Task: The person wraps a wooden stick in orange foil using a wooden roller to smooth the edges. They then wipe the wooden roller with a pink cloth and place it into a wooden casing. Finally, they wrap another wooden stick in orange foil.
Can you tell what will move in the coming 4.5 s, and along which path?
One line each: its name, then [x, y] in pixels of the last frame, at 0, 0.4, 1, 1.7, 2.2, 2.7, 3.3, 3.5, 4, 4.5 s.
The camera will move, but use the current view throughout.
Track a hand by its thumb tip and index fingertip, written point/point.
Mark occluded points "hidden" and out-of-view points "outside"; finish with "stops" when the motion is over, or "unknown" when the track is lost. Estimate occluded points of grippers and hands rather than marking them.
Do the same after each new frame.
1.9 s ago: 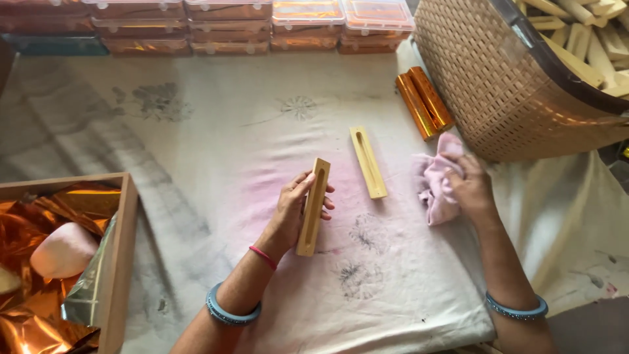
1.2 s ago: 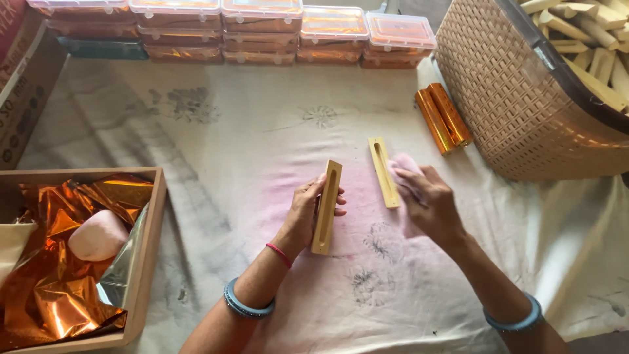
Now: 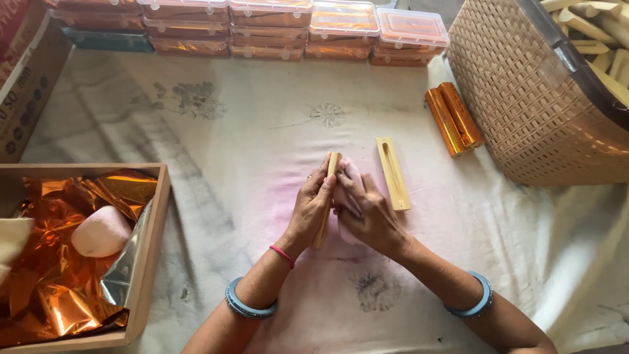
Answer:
grooved wooden mould half: [327, 200] [309, 188] [320, 196] [324, 190] [308, 175] [335, 207] [323, 180] [327, 190] [316, 182] [328, 208]
pink cloth: [349, 192] [336, 260] [338, 204] [346, 206] [315, 235] [362, 177] [332, 208] [343, 197] [315, 235] [348, 192]
left hand: [332, 177]/[331, 155] [311, 165]/[305, 141] [318, 167]/[331, 158] [330, 173]/[339, 156] [298, 155]/[318, 167] [329, 174]/[346, 196] [322, 171]/[328, 156] [330, 172]/[341, 159] [308, 163]/[314, 150] [327, 175]/[347, 170]
right hand: [341, 207]/[341, 168] [331, 254]/[312, 209] [328, 215]/[331, 179] [337, 204]/[343, 164] [315, 252]/[309, 242] [353, 175]/[359, 157] [329, 216]/[329, 204] [342, 198]/[337, 179] [331, 236]/[322, 232] [346, 181]/[348, 173]

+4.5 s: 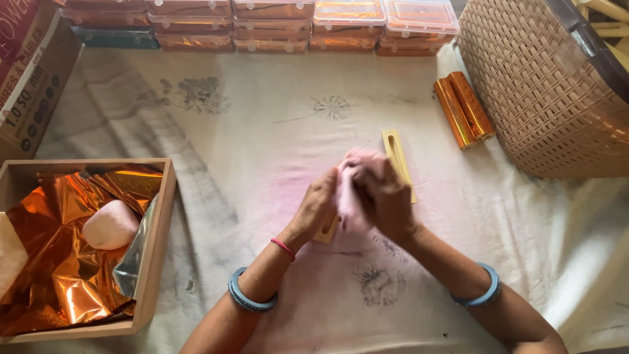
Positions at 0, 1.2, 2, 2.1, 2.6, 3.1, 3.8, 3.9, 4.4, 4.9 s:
grooved wooden mould half: [335, 205] [340, 193] [350, 193] [354, 189] [319, 171] [334, 192] [322, 171] [323, 174] [332, 191] [341, 189]
pink cloth: [356, 189] [355, 178] [374, 160] [373, 170] [335, 209] [351, 181] [314, 209] [313, 213] [357, 166] [374, 164]
left hand: [334, 171]/[354, 167] [335, 172]/[352, 175] [360, 191]/[363, 176] [360, 190]/[366, 186] [309, 161]/[329, 162] [329, 171]/[347, 174] [309, 160]/[315, 147] [311, 161]/[318, 148] [334, 176]/[344, 173] [341, 178]/[356, 184]
right hand: [353, 178]/[355, 170] [353, 176]/[352, 162] [369, 162]/[371, 149] [378, 154]/[374, 153] [330, 216]/[326, 196] [347, 187]/[344, 168] [320, 237]/[315, 220] [324, 239]/[319, 227] [360, 174]/[361, 152] [374, 161]/[373, 143]

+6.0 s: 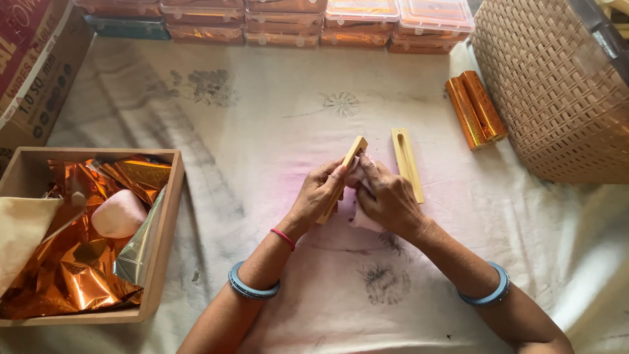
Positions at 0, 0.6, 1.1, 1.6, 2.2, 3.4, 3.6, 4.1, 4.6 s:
grooved wooden mould half: [341, 180] [339, 172] [341, 187] [329, 166] [316, 171] [281, 152] stops
grooved wooden mould half: [408, 165] [408, 165] [408, 165] [408, 165] [408, 165] [375, 163] [346, 182] [338, 191] [332, 191]
pink cloth: [364, 197] [336, 200] [370, 181] [344, 229] [323, 223] [394, 186] [364, 193] [367, 194] [362, 199]
left hand: [342, 168]/[353, 157] [316, 156]/[347, 171] [345, 172]/[358, 161] [330, 156]/[332, 134] [302, 146]/[322, 153] [341, 170]/[344, 158] [340, 167]/[354, 165] [342, 170]/[355, 182] [339, 169]/[354, 176]
right hand: [359, 185]/[361, 153] [334, 212]/[332, 195] [363, 173]/[370, 149] [337, 220]/[328, 195] [318, 233]/[312, 217] [384, 162]/[385, 142] [366, 168]/[366, 152] [365, 172]/[364, 151] [356, 183]/[353, 166]

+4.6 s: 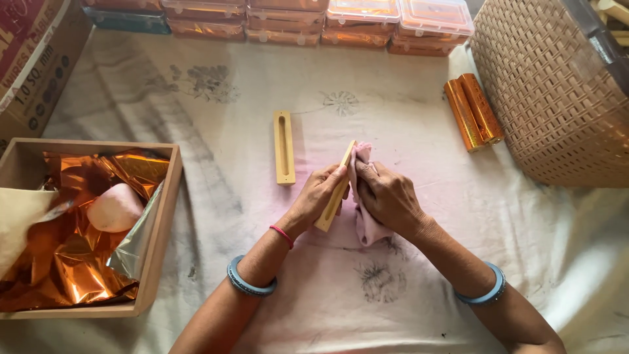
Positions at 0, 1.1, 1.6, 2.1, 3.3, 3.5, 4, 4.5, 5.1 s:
grooved wooden mould half: [336, 187] [342, 170] [345, 170] [349, 163] [358, 178] [353, 173] [350, 164] [358, 171] [353, 194]
pink cloth: [366, 197] [333, 225] [334, 219] [349, 208] [389, 179] [380, 184] [345, 226] [352, 188] [361, 175]
left hand: [343, 166]/[357, 174] [327, 151]/[348, 141] [336, 160]/[347, 147] [338, 163]/[348, 143] [342, 163]/[360, 154] [339, 161]/[356, 151] [342, 168]/[343, 145] [346, 175]/[359, 165] [340, 174]/[364, 194]
right hand: [360, 181]/[357, 164] [329, 228]/[324, 219] [335, 218]/[330, 210] [347, 199]/[343, 186] [379, 154]/[382, 138] [368, 164]/[370, 145] [333, 220]/[329, 216] [347, 195]/[350, 190] [353, 183]/[358, 162]

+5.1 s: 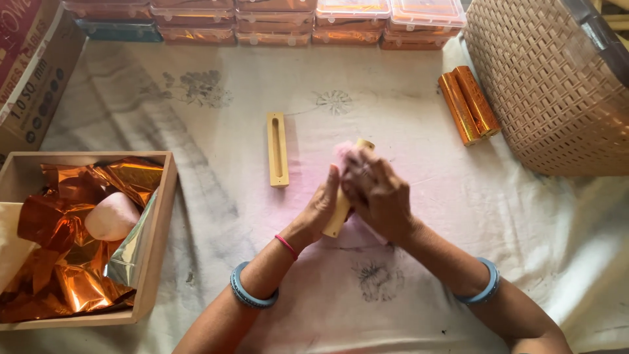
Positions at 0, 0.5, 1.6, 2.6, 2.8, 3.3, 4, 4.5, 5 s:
grooved wooden mould half: [346, 192] [334, 176] [359, 177] [331, 160] [335, 163] [353, 173] [343, 185] [344, 172] [336, 172]
pink cloth: [354, 172] [354, 175] [377, 182] [325, 210] [345, 190] [379, 187] [362, 204] [366, 209] [362, 217]
left hand: [333, 172]/[359, 191] [326, 159]/[347, 162] [350, 175]/[366, 181] [321, 163]/[332, 158] [323, 167]/[337, 161] [340, 175]/[351, 173] [346, 172]/[334, 146] [351, 179]/[332, 140] [339, 169]/[332, 142]
right hand: [346, 181]/[350, 159] [347, 177]/[352, 150] [375, 155]/[380, 132] [333, 212]/[327, 207] [339, 197]/[335, 185] [386, 143]/[385, 136] [356, 173]/[353, 163] [365, 174]/[352, 151] [352, 195]/[341, 163]

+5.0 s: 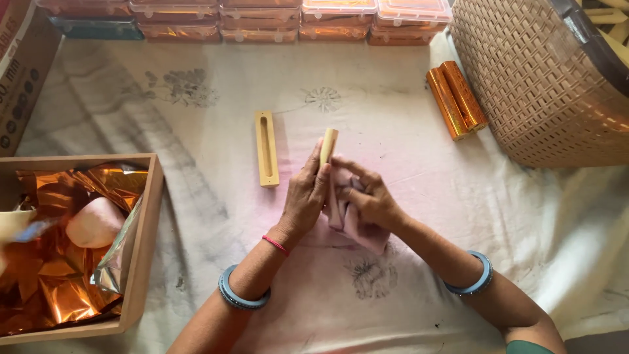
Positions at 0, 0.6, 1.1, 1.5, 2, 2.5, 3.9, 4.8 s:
grooved wooden mould half: [266, 148] [266, 148] [266, 148] [266, 148] [266, 148] [266, 148] [311, 177] [325, 176]
grooved wooden mould half: [325, 167] [321, 163] [327, 180] [326, 177] [337, 173] [340, 172] [314, 173] [325, 171]
pink cloth: [352, 211] [348, 229] [503, 204] [538, 218] stops
left hand: [328, 165]/[320, 137] [325, 163]/[313, 131] [324, 161]/[330, 148] [323, 160]/[321, 136] [333, 163]/[334, 142] [319, 156]/[310, 131] [296, 183]/[293, 128] [302, 180]/[302, 155]
right hand: [342, 190]/[330, 158] [326, 222]/[321, 217] [480, 203]/[476, 187] [357, 199]/[349, 177] [331, 200]/[323, 171] [340, 185]/[328, 166] [325, 190]/[325, 166] [348, 187]/[341, 163]

